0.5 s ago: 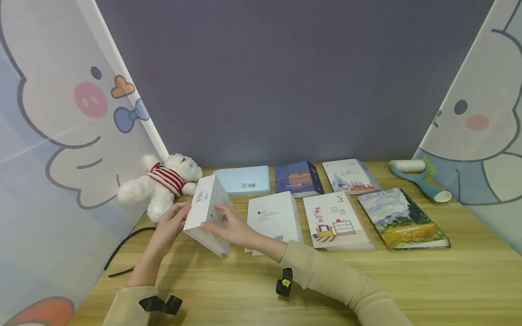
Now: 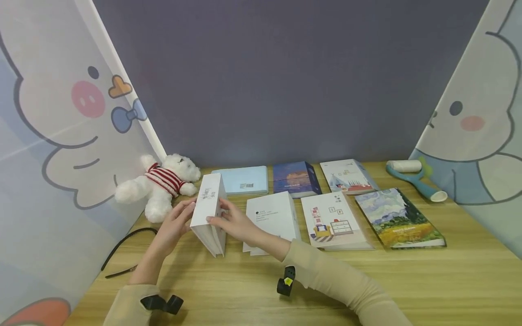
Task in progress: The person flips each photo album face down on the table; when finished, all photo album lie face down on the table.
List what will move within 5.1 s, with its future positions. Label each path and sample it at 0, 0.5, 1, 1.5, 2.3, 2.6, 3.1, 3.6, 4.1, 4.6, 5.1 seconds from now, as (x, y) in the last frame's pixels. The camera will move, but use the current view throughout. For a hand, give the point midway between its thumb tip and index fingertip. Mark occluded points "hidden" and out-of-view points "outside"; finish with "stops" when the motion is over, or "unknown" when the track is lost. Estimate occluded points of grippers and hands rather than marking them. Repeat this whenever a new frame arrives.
white photo album: (210, 215) (219, 215) (220, 220) (216, 222) (210, 225) stops
left hand: (192, 204) (203, 207) (211, 217) (205, 222) (201, 227) (202, 228) unknown
right hand: (209, 209) (225, 206) (228, 209) (226, 215) (223, 225) (222, 224) (224, 223) (229, 221) (260, 192) (331, 158) (377, 156)

